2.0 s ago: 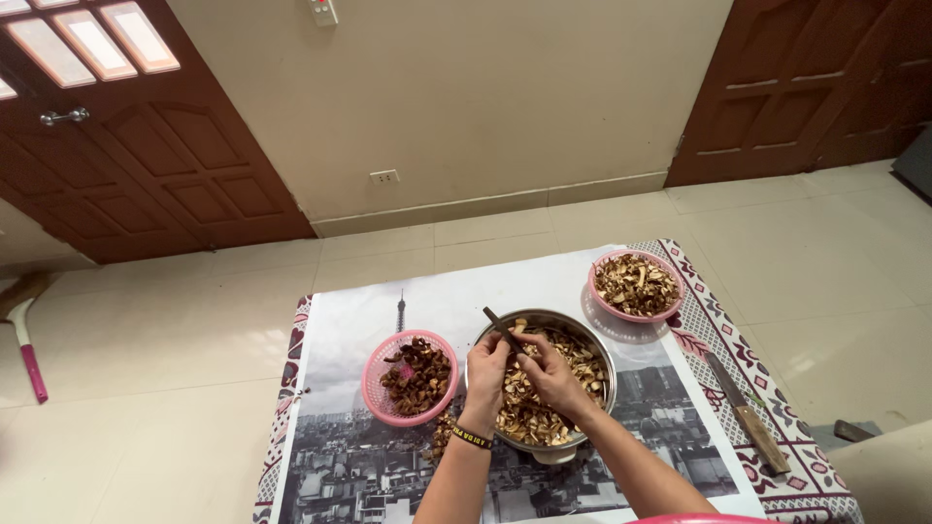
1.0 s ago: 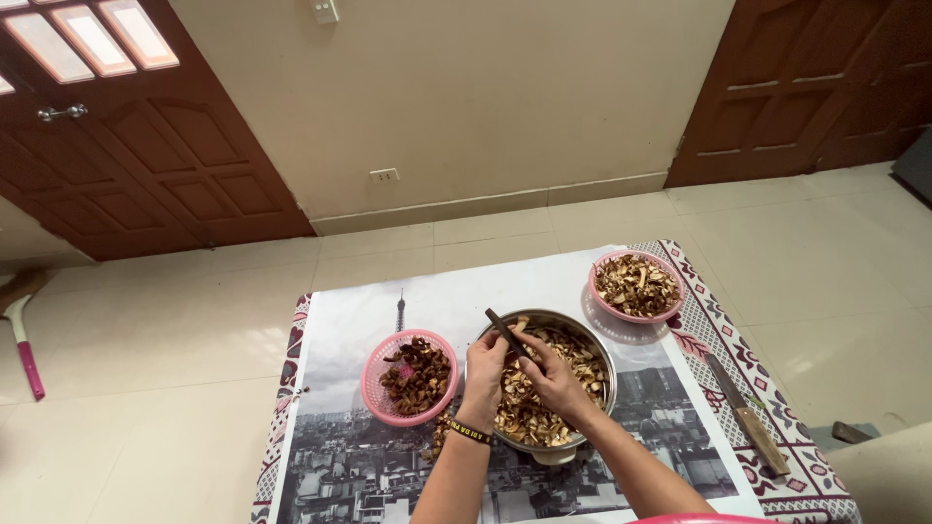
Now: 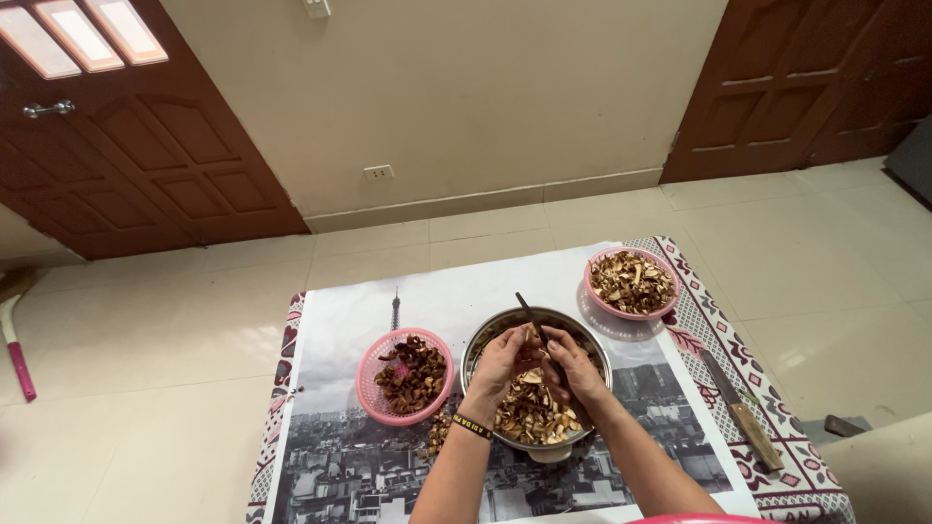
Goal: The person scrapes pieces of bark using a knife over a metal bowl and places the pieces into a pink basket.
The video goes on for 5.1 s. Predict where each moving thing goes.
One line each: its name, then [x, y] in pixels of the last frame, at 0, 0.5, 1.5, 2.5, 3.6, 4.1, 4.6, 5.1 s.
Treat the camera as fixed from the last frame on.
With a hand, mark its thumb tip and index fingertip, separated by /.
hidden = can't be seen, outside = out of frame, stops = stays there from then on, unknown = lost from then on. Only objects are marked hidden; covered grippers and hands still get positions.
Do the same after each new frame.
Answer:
dark-bladed knife: [540, 332] [561, 324] [515, 346] [514, 336] [512, 337] [512, 330] [521, 332] [505, 340]
piece of bark: [526, 333] [521, 334] [504, 345] [504, 334] [504, 337] [517, 336] [505, 327] [504, 336]
left hand: [521, 331]/[532, 329] [517, 337]/[524, 326] [505, 338]/[513, 338] [497, 334]/[504, 331] [500, 333]/[508, 332] [509, 335]/[514, 333] [495, 328]/[502, 326] [496, 336]/[503, 335]
right hand: [551, 342]/[537, 331] [570, 343]/[562, 320] [528, 372]/[523, 332] [526, 364]/[520, 331] [526, 365]/[519, 332] [524, 347]/[515, 332] [529, 356]/[522, 324] [515, 361]/[508, 332]

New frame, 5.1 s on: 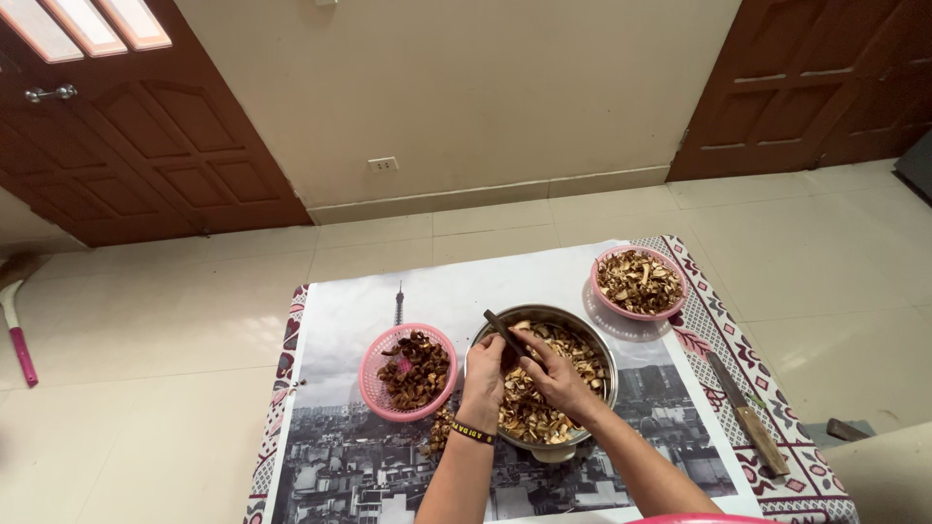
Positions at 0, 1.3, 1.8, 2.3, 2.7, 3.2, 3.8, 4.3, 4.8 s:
dark-bladed knife: [510, 338] [517, 335] [557, 334] [515, 331] [542, 324] [551, 333] [557, 363] [549, 361] [491, 345]
piece of bark: [508, 333] [520, 330] [511, 326] [520, 331] [518, 328] [530, 335] hidden hidden hidden
piece of bark: hidden hidden hidden hidden hidden hidden hidden [406, 362] [487, 343]
left hand: [500, 333]/[508, 332] [511, 334]/[516, 334] [502, 329]/[507, 330] [511, 334]/[516, 331] [506, 331]/[511, 330] [526, 335]/[522, 346] [485, 357]/[485, 351] [411, 360]/[410, 359] [492, 341]/[494, 337]
right hand: [520, 360]/[513, 330] [526, 357]/[519, 332] [554, 347]/[546, 323] [526, 355]/[521, 330] [553, 338]/[541, 324] [561, 347]/[549, 326] [558, 358]/[549, 340] [546, 364]/[537, 353] [504, 373]/[499, 331]

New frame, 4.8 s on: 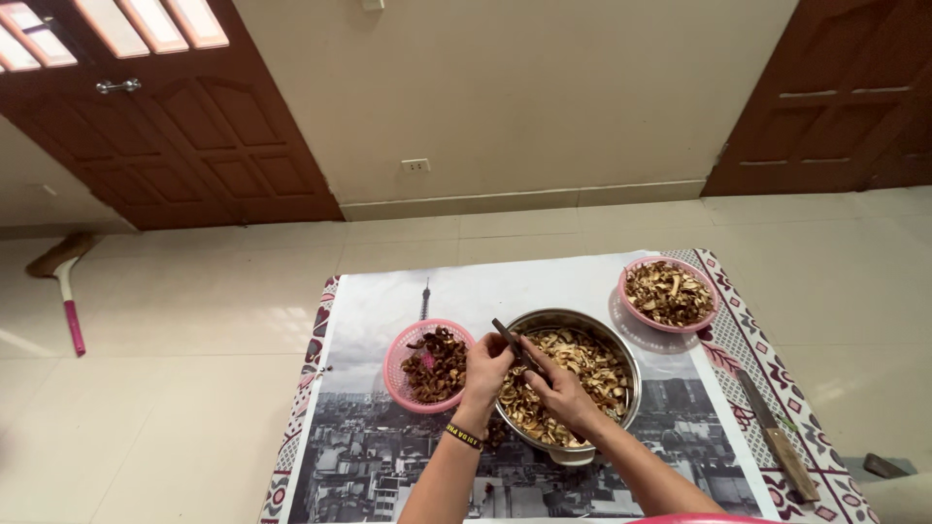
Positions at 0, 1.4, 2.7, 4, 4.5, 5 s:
dark-bladed knife: [514, 345] [536, 342] [537, 334] [530, 325] [531, 342] [532, 336]
piece of bark: [510, 344] [530, 337] [533, 334] [535, 334] [526, 335] [530, 341]
left hand: [514, 342]/[517, 338] [530, 338]/[537, 332] [533, 334]/[538, 329] [530, 337]/[531, 332] [521, 332]/[528, 328] [524, 337]/[530, 336]
right hand: [526, 374]/[522, 331] [539, 364]/[539, 332] [541, 355]/[543, 330] [543, 346]/[539, 340] [539, 363]/[535, 328] [535, 353]/[534, 340]

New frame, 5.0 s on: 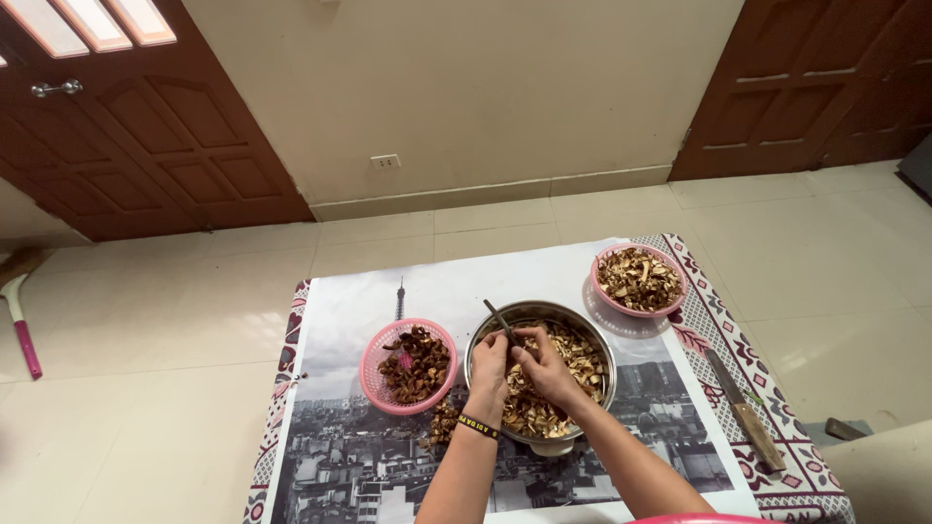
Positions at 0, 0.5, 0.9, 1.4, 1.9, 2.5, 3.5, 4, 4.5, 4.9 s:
dark-bladed knife: [508, 330] [510, 335] [507, 330] [530, 330] [508, 333] [541, 333] [547, 355] [498, 350] [525, 342] [515, 347]
piece of bark: hidden hidden hidden hidden hidden hidden [401, 356] [491, 351] [516, 346] [507, 343]
left hand: [502, 332]/[508, 330] [497, 327]/[505, 325] [503, 333]/[512, 330] [495, 328]/[504, 327] [504, 334]/[509, 331] [519, 331]/[516, 335] [411, 351]/[405, 350] [492, 347]/[498, 345] [515, 351]/[516, 349] [512, 340]/[513, 341]
right hand: [512, 348]/[511, 335] [520, 361]/[518, 325] [514, 350]/[515, 331] [533, 350]/[530, 327] [515, 353]/[516, 331] [547, 344]/[543, 330] [545, 362]/[540, 343] [508, 379]/[505, 342] [531, 354]/[523, 339] [521, 372]/[521, 336]

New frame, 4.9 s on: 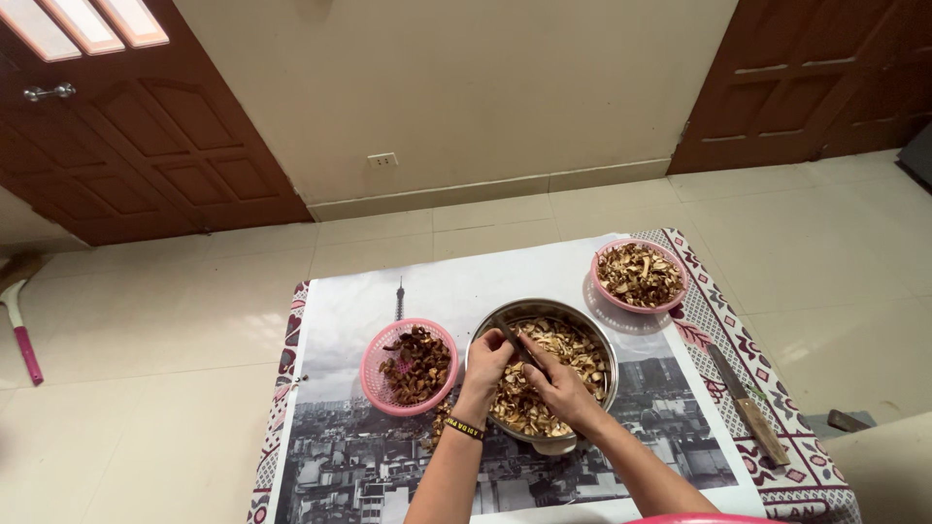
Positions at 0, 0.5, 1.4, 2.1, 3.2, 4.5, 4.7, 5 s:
dark-bladed knife: [517, 344] [542, 321] [520, 327] [537, 316] [517, 330] [543, 329] [516, 325] [517, 328]
piece of bark: [510, 339] [521, 331] stops
right hand: [524, 368]/[523, 332] [550, 334]/[543, 324] [532, 355]/[527, 325] [547, 334]/[541, 319] [525, 351]/[521, 318] [546, 340]/[541, 314] [532, 353]/[524, 321] [526, 354]/[523, 320]

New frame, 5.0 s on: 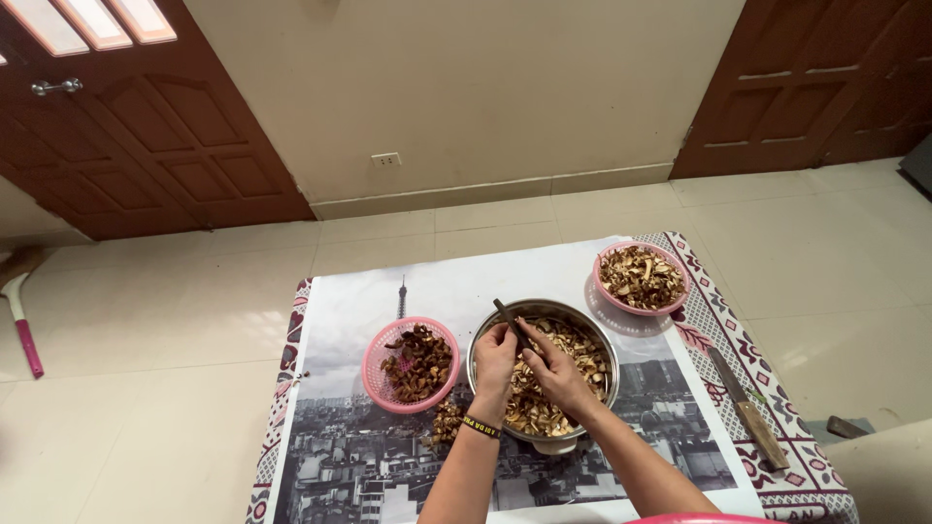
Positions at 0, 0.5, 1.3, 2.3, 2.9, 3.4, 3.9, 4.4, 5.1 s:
dark-bladed knife: [515, 327] [525, 323] [515, 327] [513, 331] [512, 324] [510, 332] [533, 333] [553, 366] [530, 362]
left hand: [512, 326]/[521, 323] [519, 327]/[523, 326] [514, 330]/[521, 327] [509, 327]/[519, 322] [502, 326]/[513, 321] [508, 330]/[517, 325] [507, 339]/[509, 337] [436, 343]/[435, 337] [422, 341]/[424, 332]
right hand: [524, 353]/[521, 319] [541, 336]/[524, 328] [524, 351]/[519, 325] [522, 353]/[517, 324] [524, 350]/[515, 322] [517, 352]/[513, 324] [543, 340]/[528, 333] [551, 356]/[544, 342] [533, 359]/[519, 352]

